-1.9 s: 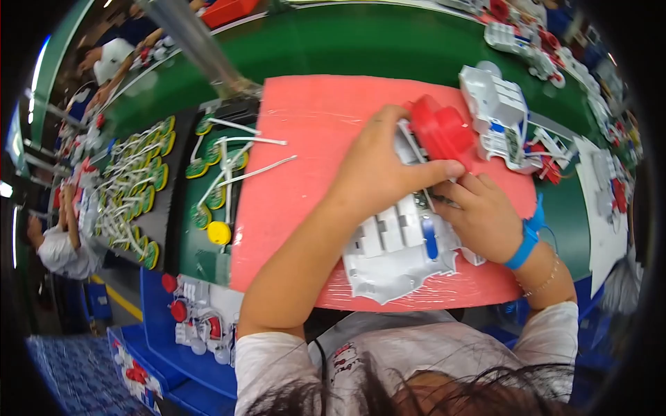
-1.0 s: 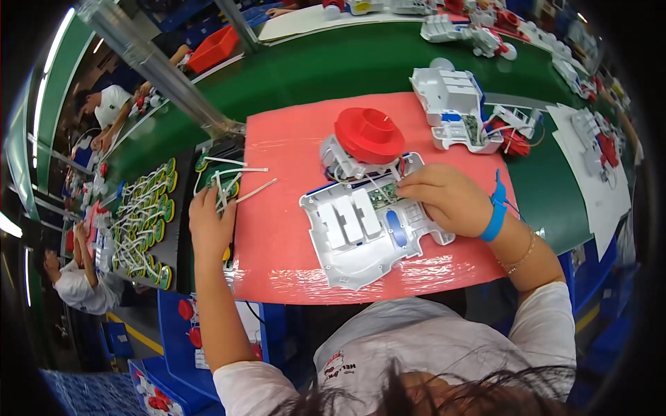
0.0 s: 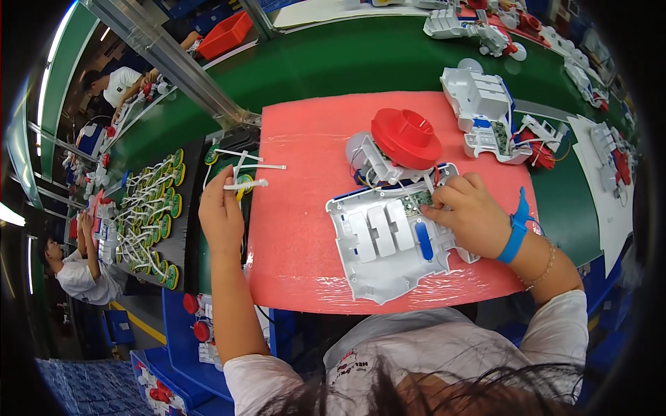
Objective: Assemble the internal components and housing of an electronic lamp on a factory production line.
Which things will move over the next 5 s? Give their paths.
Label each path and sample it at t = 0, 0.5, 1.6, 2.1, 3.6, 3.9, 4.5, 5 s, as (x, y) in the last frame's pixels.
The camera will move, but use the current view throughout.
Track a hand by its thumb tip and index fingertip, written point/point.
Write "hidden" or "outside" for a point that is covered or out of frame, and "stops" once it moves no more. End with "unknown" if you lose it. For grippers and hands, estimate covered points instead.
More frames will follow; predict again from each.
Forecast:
white lamp housing with blue trim: (393, 237) (393, 237) (393, 237) (393, 237) (393, 237) (393, 237) (393, 237) (407, 232)
yellow disc board with white cable: (243, 186) (233, 175) (320, 205) (329, 209) (393, 201) (390, 199) (344, 169) (321, 157)
yellow disc board with white cable: hidden hidden hidden (287, 232) (276, 204) stops
left hand: (227, 181)/(229, 169) (201, 144)/(219, 127) (323, 226)/(311, 188) (302, 172)/(310, 167) (431, 214)/(422, 169) (427, 211)/(417, 165) (372, 177)/(340, 125) (302, 128)/(322, 130)
right hand: (445, 220)/(428, 211) (453, 211)/(435, 204) (416, 203)/(401, 214) (393, 265)/(388, 251) (409, 210)/(405, 207) (409, 211)/(407, 209) (404, 218)/(403, 212) (441, 275)/(442, 257)

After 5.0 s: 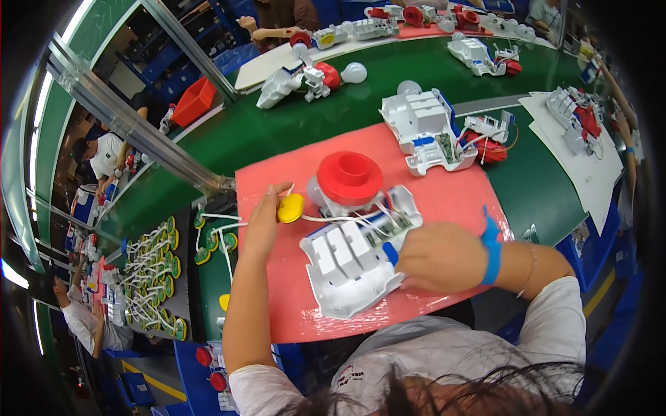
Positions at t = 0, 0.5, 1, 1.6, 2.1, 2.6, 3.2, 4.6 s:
white lamp housing with blue trim: (359, 258) (348, 18) (362, 41) (370, 52) stops
white lamp housing with blue trim: (427, 130) (427, 130) (427, 130) (423, 119) (453, 126) (538, 149) (544, 147) (544, 147)
white lamp housing with blue trim: (279, 87) (279, 87) (259, 89) (247, 115) (286, 101) (365, 192) (359, 225) (357, 257)
white motor gearbox with red wheel: (348, 185) (359, 62) (377, 56) (398, 49) stops
white motor gearbox with red wheel: (321, 80) (321, 80) (321, 80) (293, 86) (369, 82) (443, 171) (406, 177) (436, 197)
left hand: (269, 188)/(287, 184) (279, 143)/(268, 127) (280, 113)/(272, 96) (268, 114)/(261, 102) (303, 123)/(293, 100) (408, 218)/(400, 199) (403, 242)/(394, 222) (415, 291)/(416, 270)
right hand: (409, 288)/(405, 272) (357, 10)/(366, 15) (376, 55)/(381, 47) (404, 174)/(406, 145) (470, 176)/(466, 160) (552, 189)/(555, 183) (410, 196)/(406, 159) (437, 214)/(426, 166)

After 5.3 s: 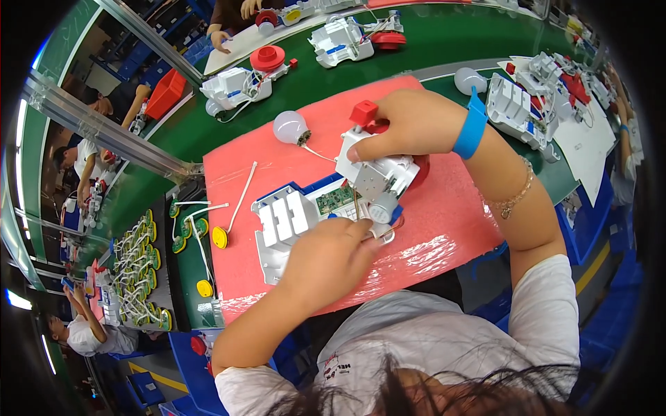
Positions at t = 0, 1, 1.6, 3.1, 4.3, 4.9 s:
white lamp housing with blue trim: (307, 224) (327, 250) stops
white lamp housing with blue trim: (341, 42) (308, 49) (346, 65) (357, 87) stops
white motor gearbox with red wheel: (377, 164) (309, 163) (302, 155) (316, 141) stops
left hand: (375, 246)/(366, 231) (298, 186)/(292, 164) (291, 180)/(291, 157) (318, 155)/(298, 147) (322, 159)/(296, 139) (323, 160)/(301, 139)
right hand: (359, 161)/(388, 139) (339, 70)/(329, 53) (400, 108)/(397, 101) (350, 194)/(344, 184) (359, 195)/(342, 180) (350, 193)/(342, 187)

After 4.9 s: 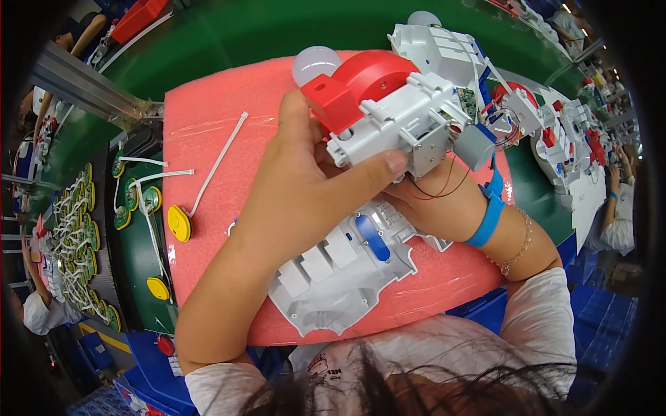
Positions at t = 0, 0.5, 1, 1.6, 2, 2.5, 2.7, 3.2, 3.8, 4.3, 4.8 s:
white motor gearbox with red wheel: (387, 111) (402, 125) (401, 123) (393, 114) (389, 111) (386, 111) (383, 107) (382, 109) (393, 113) (395, 119) (392, 120)
left hand: (403, 158)/(352, 101) (414, 178)/(350, 106) (408, 177)/(352, 100) (402, 166)/(355, 111) (402, 164)/(347, 105) (402, 161)/(347, 106) (397, 158)/(349, 100) (401, 157)/(343, 106) (404, 167)/(347, 102) (401, 173)/(362, 111) (393, 176)/(355, 112)
right hand: (383, 192)/(373, 181) (385, 191)/(364, 172) (397, 198)/(376, 185) (397, 198)/(378, 179) (401, 193)/(380, 177) (395, 193)/(382, 184) (401, 192)/(380, 180) (404, 193)/(376, 181) (413, 196)/(381, 183) (414, 195)/(391, 187) (400, 193)/(379, 185)

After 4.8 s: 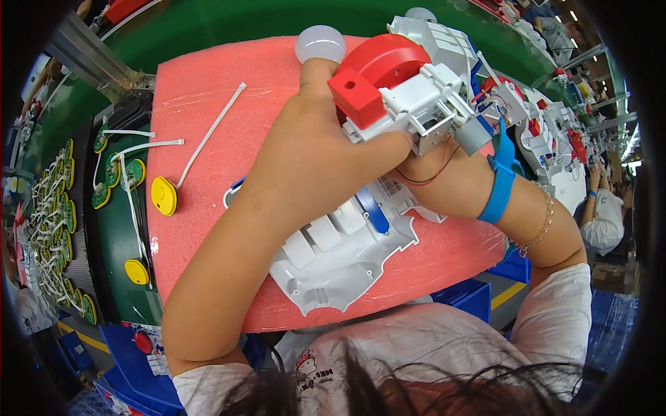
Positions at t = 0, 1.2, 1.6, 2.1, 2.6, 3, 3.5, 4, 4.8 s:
white motor gearbox with red wheel: (398, 94) (338, 78) (335, 70) (339, 71) (346, 69) (347, 75) (362, 89) stops
left hand: (398, 144)/(360, 85) (325, 110)/(296, 70) (319, 97)/(301, 72) (328, 95)/(306, 75) (349, 100)/(290, 61) (351, 103)/(292, 62) (359, 123)/(300, 63) (377, 140)/(322, 68) (365, 124)/(313, 69)
right hand: (396, 170)/(375, 162) (413, 163)/(414, 152) (386, 183)/(361, 154) (386, 125)/(375, 91) (374, 184)/(370, 177) (365, 169)/(359, 161) (364, 178)/(354, 174) (378, 181)/(364, 178) (392, 184)/(366, 175)

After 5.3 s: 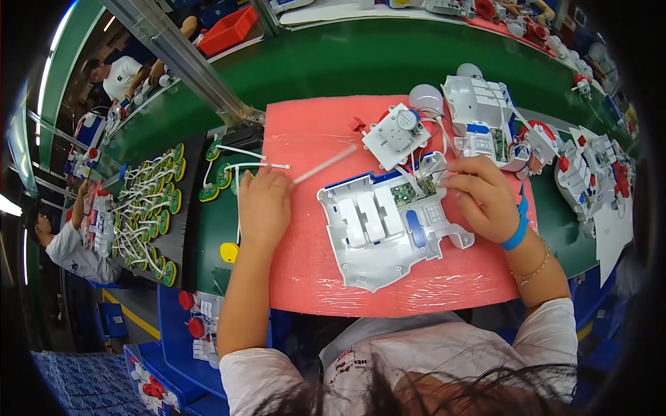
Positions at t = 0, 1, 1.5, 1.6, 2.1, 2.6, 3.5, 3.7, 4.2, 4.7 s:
white lamp housing with blue trim: (385, 224) (385, 224) (385, 224) (385, 224) (385, 224) (385, 224) (360, 180) (306, 80) outside (436, 26)
white motor gearbox with red wheel: (396, 136) (396, 136) (396, 136) (396, 136) (396, 136) (396, 136) (370, 110) (352, 107) (387, 48) outside
yellow disc board with white cable: (273, 196) (318, 190) (353, 186) (352, 190) (348, 185) (345, 187) (310, 158) (303, 153) (369, 41) (431, 44)
left hand: (290, 186)/(285, 179) (351, 192)/(358, 182) (392, 169)/(391, 154) (389, 172)/(390, 159) (383, 166)/(380, 158) (380, 168)/(378, 161) (358, 198)/(349, 161) (293, 85)/(300, 84) outside (434, 13)/(412, 29)
right hand: (464, 192)/(448, 183) (410, 191)/(406, 176) (400, 203)/(398, 195) (402, 204)/(402, 196) (401, 205)/(401, 200) (398, 207)/(399, 198) (518, 112)/(506, 86) (562, 104)/(553, 84) (549, 97)/(542, 89) (555, 97)/(552, 86)

